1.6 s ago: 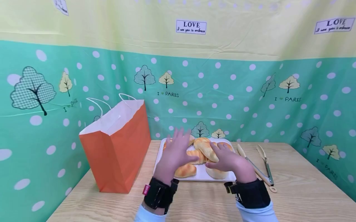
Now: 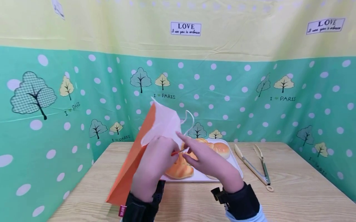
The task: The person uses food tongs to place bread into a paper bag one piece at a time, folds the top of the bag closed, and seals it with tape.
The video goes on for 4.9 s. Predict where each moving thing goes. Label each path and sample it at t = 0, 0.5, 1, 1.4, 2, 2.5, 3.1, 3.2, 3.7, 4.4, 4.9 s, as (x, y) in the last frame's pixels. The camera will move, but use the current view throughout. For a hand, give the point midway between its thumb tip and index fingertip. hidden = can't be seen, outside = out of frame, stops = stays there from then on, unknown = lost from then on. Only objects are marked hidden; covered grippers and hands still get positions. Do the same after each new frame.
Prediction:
orange paper bag: (144, 148) (153, 151) (152, 152) (155, 151) (154, 148) stops
metal tongs with cream tips: (255, 165) (255, 165) (255, 165) (255, 165) (255, 165) (255, 162) (252, 155) (251, 152) (225, 155) (226, 148) (215, 113)
pale triangular pastry: (207, 150) (207, 150) (207, 150) (207, 150) (207, 150) (207, 150) (207, 150) (207, 150) (207, 150) (206, 140) (196, 80)
left hand: (176, 157) (156, 140) (135, 143) (138, 137) (143, 134) stops
right hand: (178, 147) (175, 159) (175, 165) (182, 166) (252, 157) (259, 168) (251, 156) (250, 154) (227, 162) (227, 156) (218, 132)

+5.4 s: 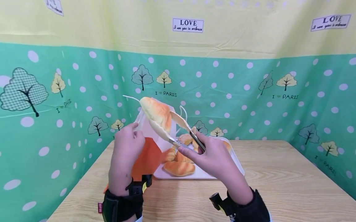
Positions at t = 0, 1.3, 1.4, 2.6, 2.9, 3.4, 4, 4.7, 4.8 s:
orange paper bag: (149, 147) (147, 145) (149, 145) (147, 139) (147, 138) (149, 137) (153, 137) stops
metal tongs with cream tips: (182, 136) (188, 138) (189, 138) (207, 118) (228, 134) (233, 160) (234, 161) (229, 116) (223, 111)
pale triangular pastry: (156, 113) (163, 120) (164, 122) hidden hidden hidden hidden hidden hidden
plain round bun: (216, 166) (216, 166) (216, 166) (216, 166) (216, 166) (216, 166) (215, 162) (215, 98) (209, 90)
right hand: (184, 144) (188, 145) (189, 145) (208, 131) (228, 139) (237, 167) (237, 169) (232, 128) (226, 127)

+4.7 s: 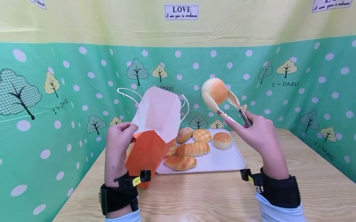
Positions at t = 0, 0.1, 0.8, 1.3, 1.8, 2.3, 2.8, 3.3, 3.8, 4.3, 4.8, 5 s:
metal tongs with cream tips: (230, 111) (224, 106) (184, 128) (184, 128) (195, 120) (231, 126) (235, 106) (237, 142) (241, 148) (240, 148) (236, 116) (228, 104)
plain round bun: (214, 92) (207, 83) (162, 111) (168, 129) hidden hidden hidden hidden hidden hidden hidden hidden
sesame round bun: (222, 141) (222, 141) (222, 141) (222, 141) (222, 141) (222, 141) (222, 141) (222, 141) (224, 144) (224, 144) (220, 101) (209, 80)
right hand: (233, 123) (227, 122) (186, 135) (186, 132) (199, 125) (232, 130) (240, 117) (239, 150) (243, 156) (243, 156) (240, 124) (230, 116)

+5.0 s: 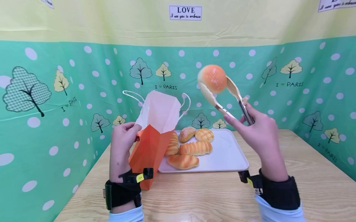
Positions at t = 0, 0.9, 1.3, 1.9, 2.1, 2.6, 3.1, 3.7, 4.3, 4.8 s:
metal tongs with cream tips: (229, 104) (181, 126) (180, 126) (180, 126) (180, 126) (178, 123) (176, 115) (197, 116) (222, 140) (211, 155)
sesame round bun: (212, 80) (159, 106) (158, 106) (161, 111) (163, 114) (163, 113) hidden hidden hidden hidden
right hand: (232, 115) (184, 130) (183, 130) (184, 130) (183, 130) (182, 127) (179, 119) (201, 120) (225, 141) (217, 158)

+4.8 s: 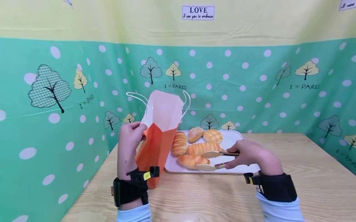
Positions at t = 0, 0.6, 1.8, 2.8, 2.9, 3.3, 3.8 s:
metal tongs with cream tips: (219, 160) (236, 161) (234, 123) (186, 127) (187, 127) (188, 125) (193, 120)
tapered striped croissant: (192, 162) (213, 163) (208, 105) (163, 106) (163, 106) hidden hidden
right hand: (225, 163) (243, 163) (239, 126) (191, 131) (191, 131) (192, 129) (198, 125)

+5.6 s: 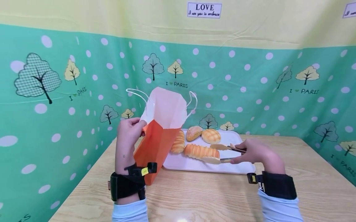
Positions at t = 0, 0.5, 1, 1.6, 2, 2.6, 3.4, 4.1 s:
metal tongs with cream tips: (226, 154) (238, 155) (236, 156) (236, 122) (219, 105) (188, 124) (189, 122) (193, 119)
long ridged bread roll: (202, 153) (215, 152) (215, 152) (214, 104) (202, 71) (166, 101) (169, 117) (174, 117)
right hand: (233, 161) (244, 160) (241, 161) (240, 125) (222, 116) (192, 128) (193, 127) (198, 124)

